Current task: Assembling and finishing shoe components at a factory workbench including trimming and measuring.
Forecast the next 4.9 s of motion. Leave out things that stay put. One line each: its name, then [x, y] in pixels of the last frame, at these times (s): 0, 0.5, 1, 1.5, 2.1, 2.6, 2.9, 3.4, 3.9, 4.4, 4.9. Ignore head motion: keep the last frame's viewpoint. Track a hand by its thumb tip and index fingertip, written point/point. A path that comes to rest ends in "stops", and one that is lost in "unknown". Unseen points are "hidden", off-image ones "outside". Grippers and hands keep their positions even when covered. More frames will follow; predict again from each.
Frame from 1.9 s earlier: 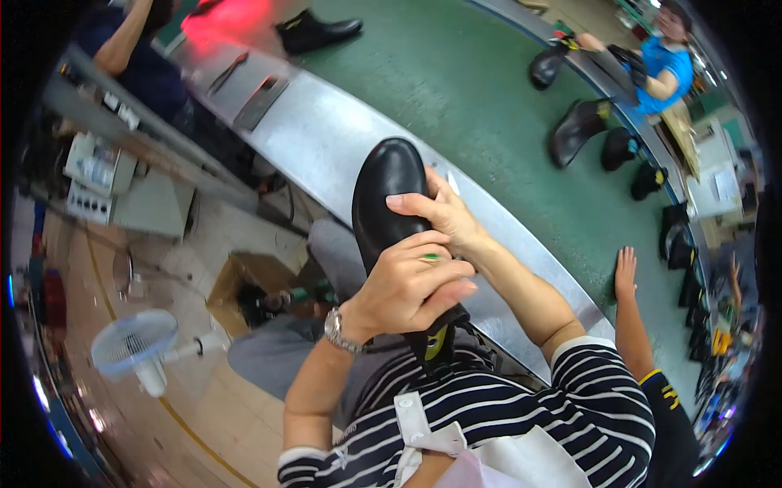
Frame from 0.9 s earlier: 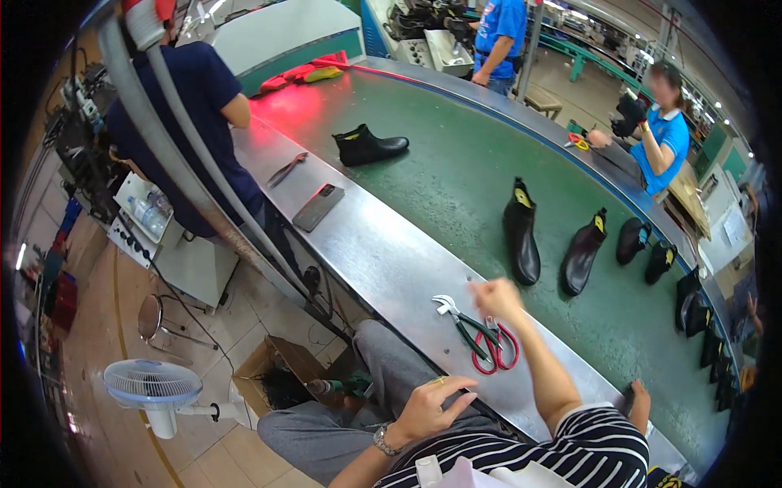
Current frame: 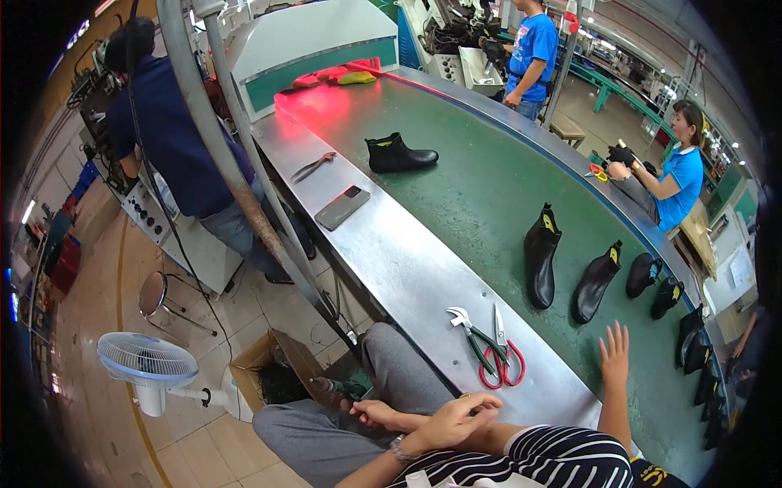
left hand: [488, 419]/[495, 410] [469, 411]/[469, 405] stops
right hand: [575, 368]/[571, 365] [575, 312]/[569, 304] [350, 413]/[350, 421] [349, 413]/[350, 422] [349, 413]/[349, 421] [349, 413]/[349, 421] [349, 412]/[349, 420] [349, 405]/[348, 419] [348, 399]/[347, 422] [348, 408]/[354, 433] [349, 414]/[351, 434]

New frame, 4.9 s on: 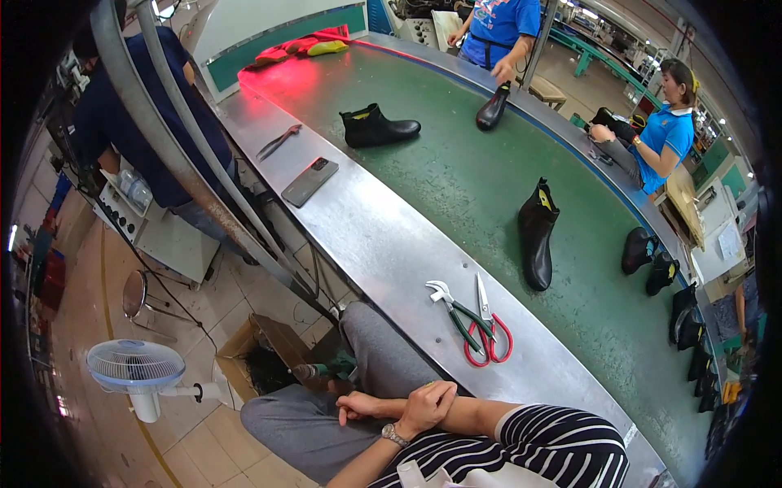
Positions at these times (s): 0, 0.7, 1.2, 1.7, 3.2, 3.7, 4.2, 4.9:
right hand: [337, 403]/[341, 423] [331, 388]/[332, 407] [335, 398]/[333, 395] [334, 389]/[328, 390] [334, 380]/[328, 405] [335, 379]/[333, 410] [332, 398]/[340, 422] [338, 375]/[328, 391]

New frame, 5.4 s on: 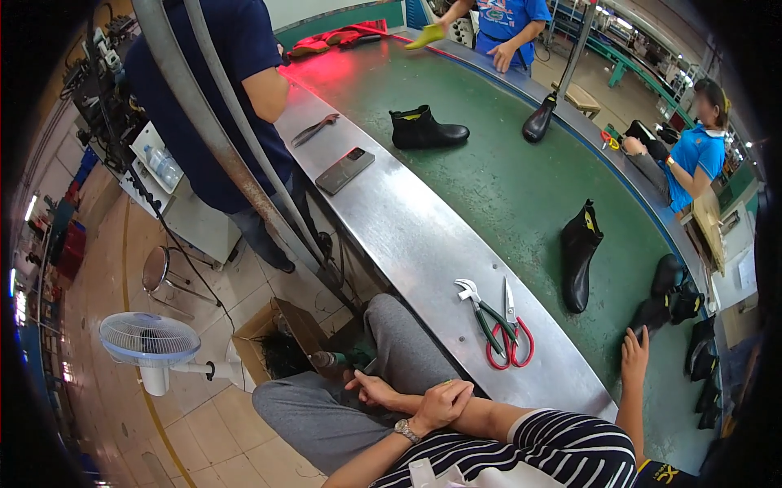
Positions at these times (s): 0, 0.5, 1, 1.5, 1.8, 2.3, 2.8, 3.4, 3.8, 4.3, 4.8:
black ankle boot: [426, 131] [426, 131] [426, 131] [426, 131] [426, 131] [426, 131] [426, 131] [426, 131] [426, 131] [422, 149] [409, 246]
left hand: [469, 390]/[471, 386] [468, 391]/[469, 387] [466, 389]/[467, 385] [465, 389]/[466, 385] [465, 389]/[467, 384] [465, 390]/[466, 385] [464, 391]/[465, 386] [458, 369]/[459, 345] [447, 367]/[453, 347] [421, 375]/[434, 362] [422, 295]/[404, 244]
right hand: [356, 370]/[347, 388] [352, 369]/[347, 396] [350, 371]/[347, 394] [345, 374]/[346, 396] [347, 374]/[345, 392] [343, 381]/[345, 400] [342, 377]/[342, 392] [419, 212]/[405, 223] [410, 139]/[413, 130] [432, 141]/[440, 141] [438, 180]/[443, 195]

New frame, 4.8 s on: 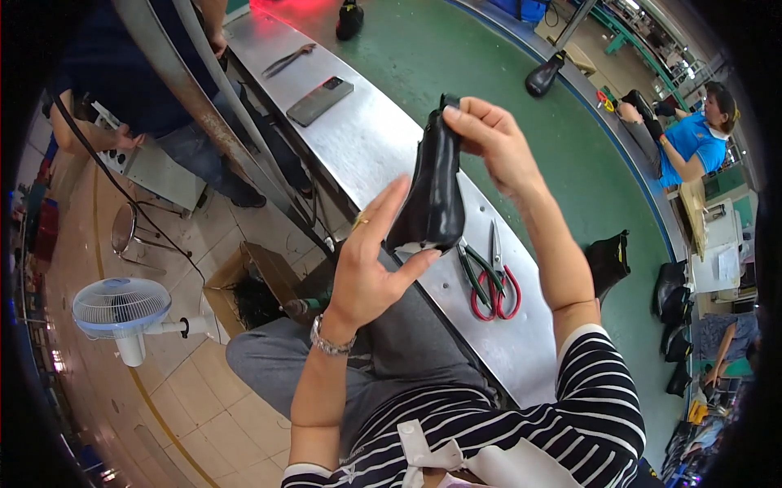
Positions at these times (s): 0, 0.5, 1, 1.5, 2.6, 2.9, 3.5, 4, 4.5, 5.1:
black ankle boot: [433, 183] [437, 200] [437, 206] [448, 216] [456, 209] [429, 213] [452, 230] [452, 244] [447, 245] [468, 261]
left hand: [421, 241]/[403, 181] [437, 262]/[422, 195] [447, 197]/[412, 148] [450, 187]/[442, 184] [459, 173]/[441, 161] [417, 176]/[393, 146] [446, 265]/[419, 203] [467, 289]/[432, 222] [448, 261]/[427, 222] [453, 270]/[450, 249]
right hand: [445, 110]/[448, 128] [463, 193]/[461, 122] [457, 223]/[460, 120] [465, 227]/[449, 152] [481, 210]/[472, 189] [434, 181]/[437, 134] [429, 179]/[452, 178] [428, 190]/[449, 188] [464, 221]/[479, 163] [468, 268]/[466, 245]

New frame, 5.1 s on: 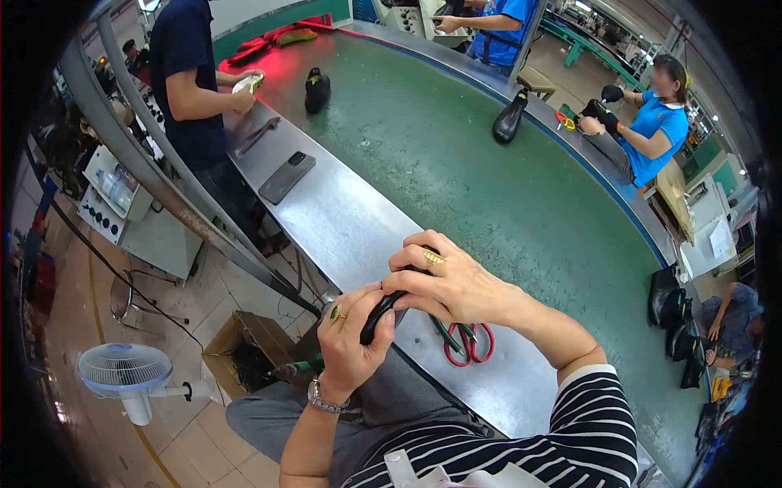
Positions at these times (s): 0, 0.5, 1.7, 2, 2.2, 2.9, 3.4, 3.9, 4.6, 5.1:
black ankle boot: [393, 300] [390, 253] [287, 425] [308, 405] [315, 396] [309, 402] [305, 404] [311, 400] [313, 397] [306, 404]
green-handled lasting pliers: [450, 334] [450, 334] [440, 297] [434, 321] [375, 358] [294, 374] [302, 374] [250, 356] [256, 365] [281, 346]
left hand: [387, 310]/[380, 292] [405, 303]/[368, 253] [245, 429]/[267, 409] [273, 397]/[285, 382] [283, 390]/[270, 372] [260, 366]/[259, 348] [252, 366]/[258, 346] [259, 363]/[261, 344] [265, 369]/[260, 345] [252, 368]/[258, 344]
right hand: [399, 306]/[390, 287] [404, 258]/[418, 200] [440, 308]/[444, 282] [420, 315]/[414, 302] [366, 370]/[353, 342] [292, 384]/[274, 353] [303, 384]/[283, 351] [279, 367]/[238, 336] [284, 369]/[240, 340] [309, 353]/[275, 319]

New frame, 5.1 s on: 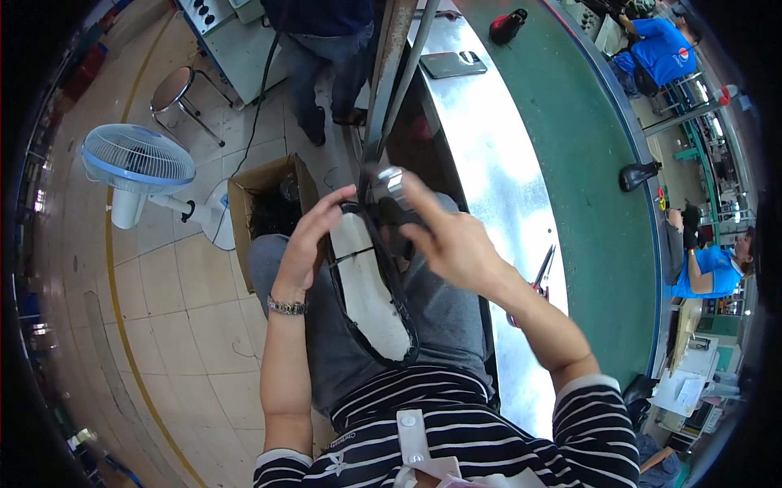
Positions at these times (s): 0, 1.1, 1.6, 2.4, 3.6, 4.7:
black ankle boot: [369, 283] [366, 286] [374, 281] [376, 286] [403, 190] [399, 197]
green-handled lasting pliers: [403, 205] [497, 234] [497, 234] [497, 234] [496, 215] [479, 212]
red-handled scissors: [535, 285] [518, 296] [412, 334] [540, 293] stops
left hand: [334, 211]/[352, 190] [323, 183]/[363, 204] [313, 177]/[365, 198] [345, 252]/[340, 247] [417, 167]/[408, 144] [410, 157]/[404, 157]
right hand: [419, 230]/[414, 174] [511, 321]/[501, 304] [443, 321]/[407, 351] [535, 303]/[546, 294] [485, 229]/[506, 209] [467, 217]/[452, 182]

